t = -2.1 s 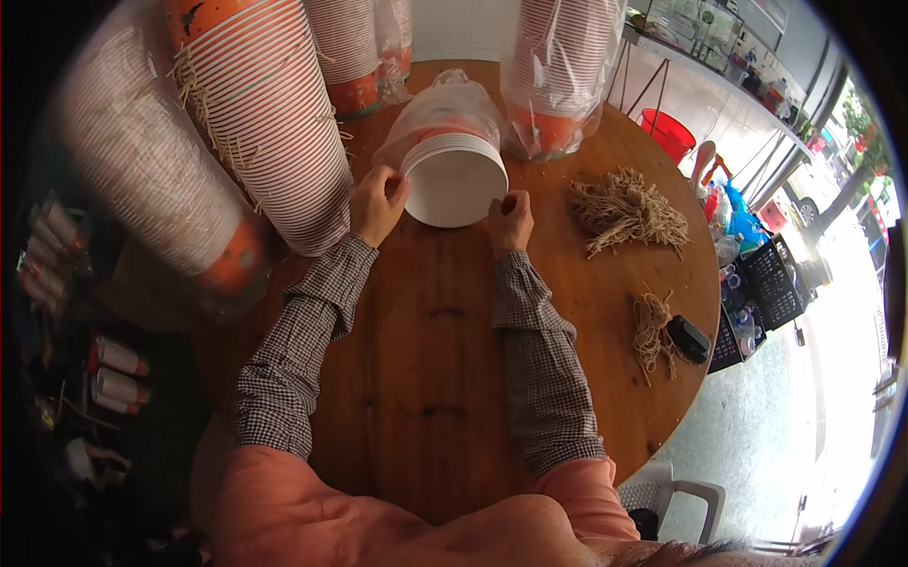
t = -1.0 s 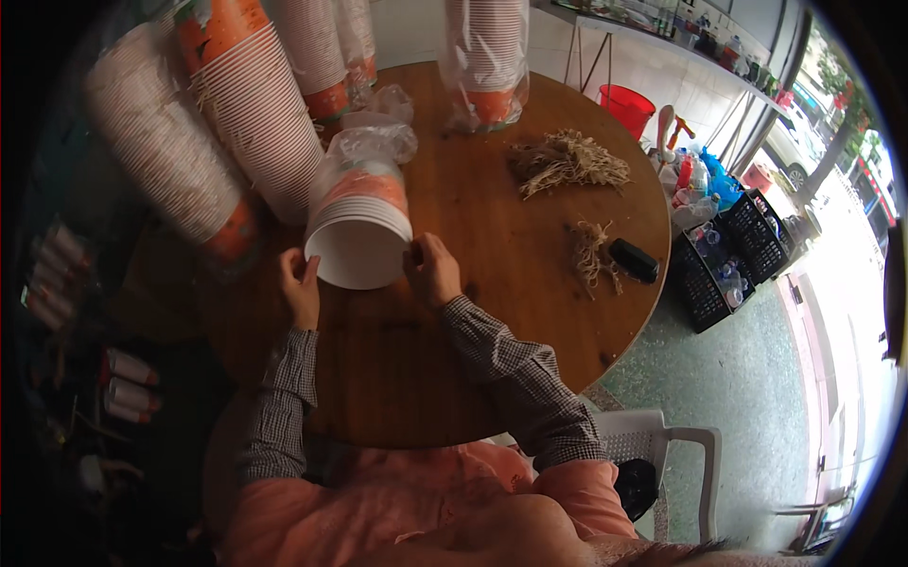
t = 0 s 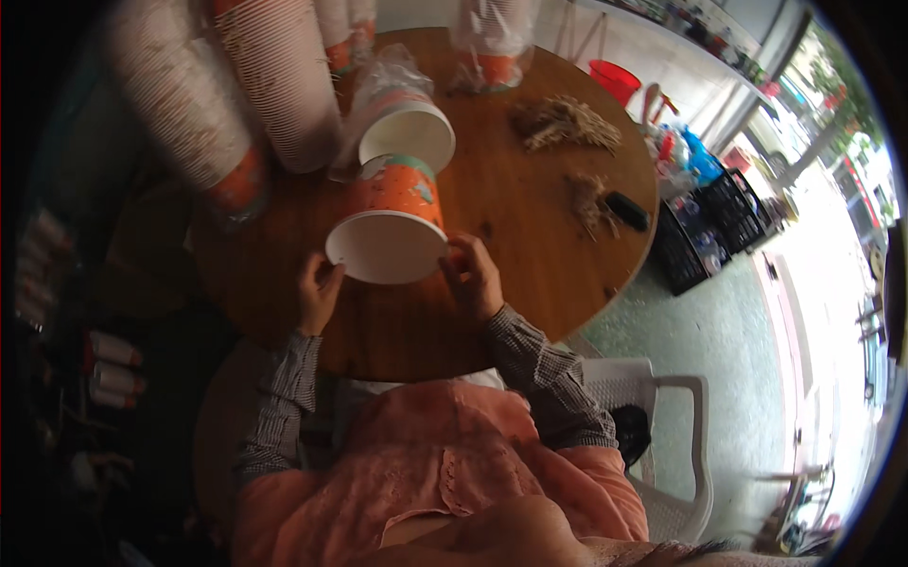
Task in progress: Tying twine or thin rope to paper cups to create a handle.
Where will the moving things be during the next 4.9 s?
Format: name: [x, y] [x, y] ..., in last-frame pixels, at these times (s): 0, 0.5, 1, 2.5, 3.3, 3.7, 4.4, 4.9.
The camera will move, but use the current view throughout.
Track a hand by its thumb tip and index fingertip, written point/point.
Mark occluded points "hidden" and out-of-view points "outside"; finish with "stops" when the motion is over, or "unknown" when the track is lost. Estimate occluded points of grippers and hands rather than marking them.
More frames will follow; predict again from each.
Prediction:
orange paper cup: [389, 224] [359, 282] [359, 282] [359, 282] [359, 282] [359, 282] [359, 282] [374, 271]
strand of twine: hidden hidden [497, 318] [482, 332] [481, 332] [481, 332] [488, 326] [503, 307]
small bundle of twine: [589, 203] [595, 205] [556, 262] [549, 276] stops
left hand: [341, 264]/[333, 259] [277, 275]/[267, 242] [432, 360]/[444, 358] [426, 370]/[431, 380] [421, 369]/[422, 368] [421, 368]/[420, 366] [418, 362]/[421, 356] [397, 300]/[392, 280]
right hand: [446, 259]/[451, 238] [598, 237]/[601, 236] [460, 358]/[460, 350] [437, 376]/[433, 369] [435, 372]/[436, 367] [434, 371]/[435, 366] [436, 361]/[436, 357] [439, 327]/[442, 320]

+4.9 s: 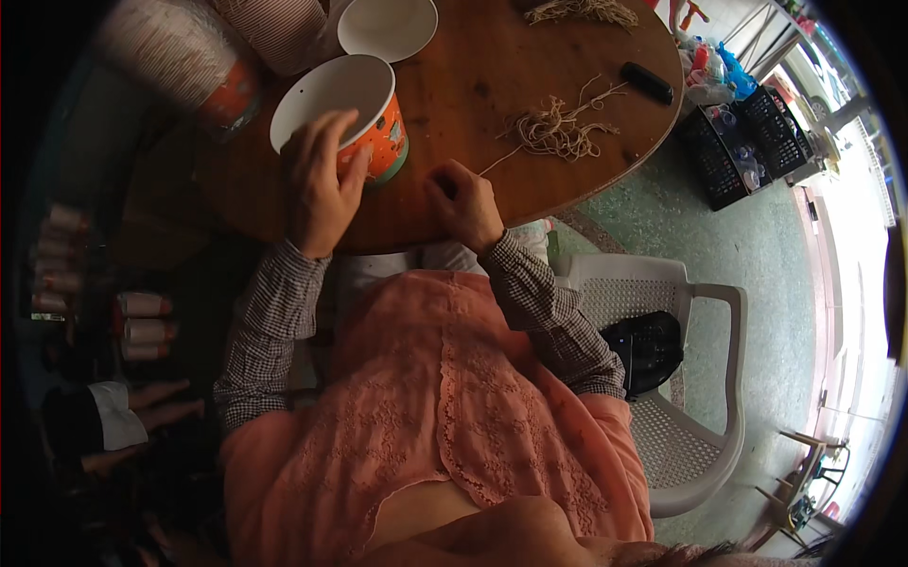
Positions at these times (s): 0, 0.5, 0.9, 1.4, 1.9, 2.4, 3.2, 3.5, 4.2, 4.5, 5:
orange paper cup: [342, 119] [352, 119] [361, 117] [357, 118] [357, 117] [354, 120] [359, 117] [307, 140] [300, 145] [304, 144] [321, 150]
strand of twine: [501, 160] [463, 146] [461, 146] [475, 158] [474, 159] [483, 141] [476, 143] [421, 126] [410, 156] [405, 159] [343, 163]
small bundle of twine: [558, 132] [558, 132] [558, 132] [558, 132] [558, 132] [558, 132] [558, 132] [569, 121] [594, 111] stops
left hand: [367, 144]/[358, 123] [364, 132]/[364, 129] [373, 133]/[373, 131] [377, 132]/[381, 127] [376, 132]/[380, 124] [379, 126]/[371, 127] [376, 130]/[377, 119] [327, 143]/[324, 142] [319, 150]/[315, 150] [315, 142]/[311, 142] [322, 147]/[327, 144]
right hand: [428, 185]/[433, 179] [404, 195]/[398, 181] [401, 191]/[393, 179] [398, 142]/[402, 142] [392, 143]/[399, 143] [409, 139]/[419, 118] [385, 121]/[375, 116] [504, 113]/[506, 104] [339, 180]/[349, 164] [346, 185]/[352, 183] [366, 144]/[358, 141]

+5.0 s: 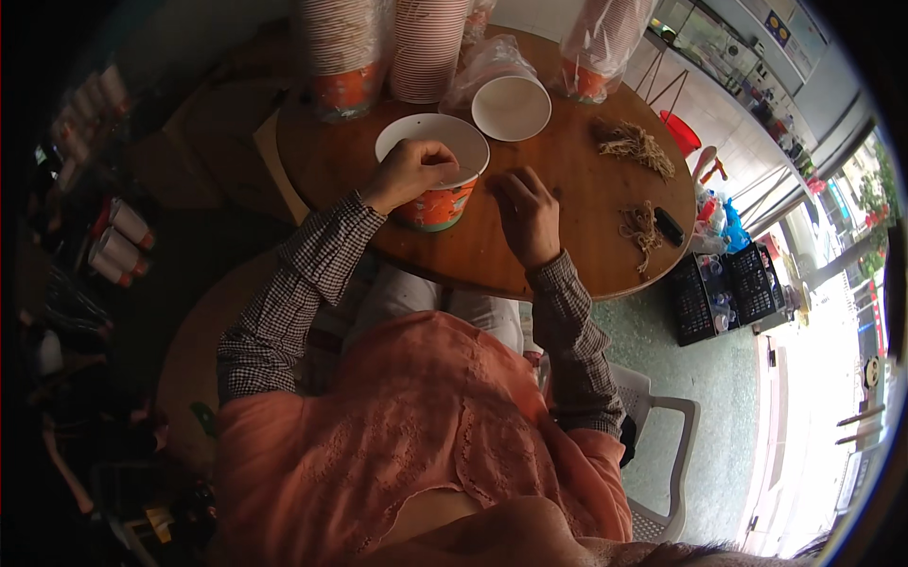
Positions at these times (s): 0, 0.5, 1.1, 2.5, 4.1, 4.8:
orange paper cup: [433, 170] [468, 177] [480, 179] stops
strand of twine: [463, 190] [482, 238] [504, 235] [500, 228] stops
left hand: [456, 168]/[456, 168] [493, 191]/[497, 187] [499, 187]/[500, 188] [506, 188]/[500, 187] [511, 187]/[513, 186] [504, 180]/[503, 181]
right hand: [501, 186]/[497, 180] [510, 176]/[506, 169] [512, 203]/[523, 190] [532, 189]/[532, 182] [515, 182]/[515, 179] [511, 179]/[512, 174]

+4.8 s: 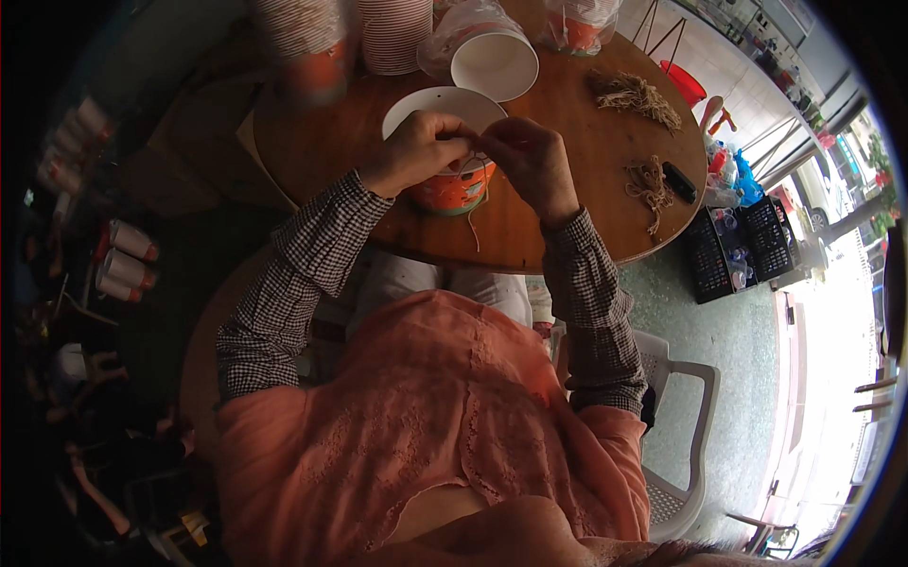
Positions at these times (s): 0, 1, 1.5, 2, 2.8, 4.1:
orange paper cup: [447, 149] [443, 146] [441, 143] [444, 147] [470, 148] [464, 148]
strand of twine: [481, 198] [487, 173] [484, 193] [484, 194] [483, 170] [496, 203]
left hand: [479, 144]/[480, 145] [468, 142]/[468, 144] [462, 148]/[466, 139] [464, 148]/[469, 148] [482, 141]/[489, 147] [494, 167]/[494, 157]
right hand: [486, 142]/[488, 136] [485, 149]/[484, 152] [484, 150]/[480, 157] [481, 150]/[480, 150] [499, 154]/[499, 145] [526, 139]/[526, 121]

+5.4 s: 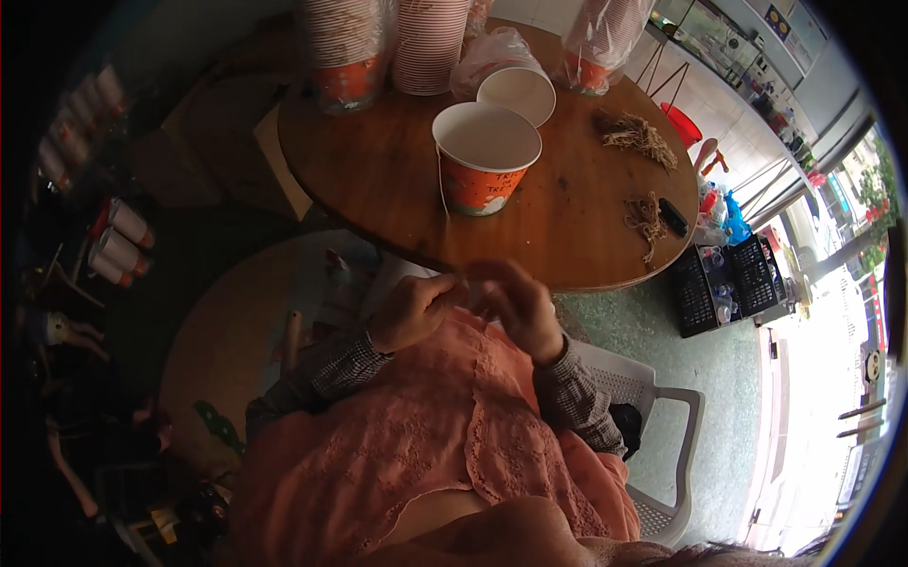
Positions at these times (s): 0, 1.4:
strand of twine: [441, 184] [444, 216]
right hand: [492, 281]/[486, 263] [470, 295]/[476, 288]

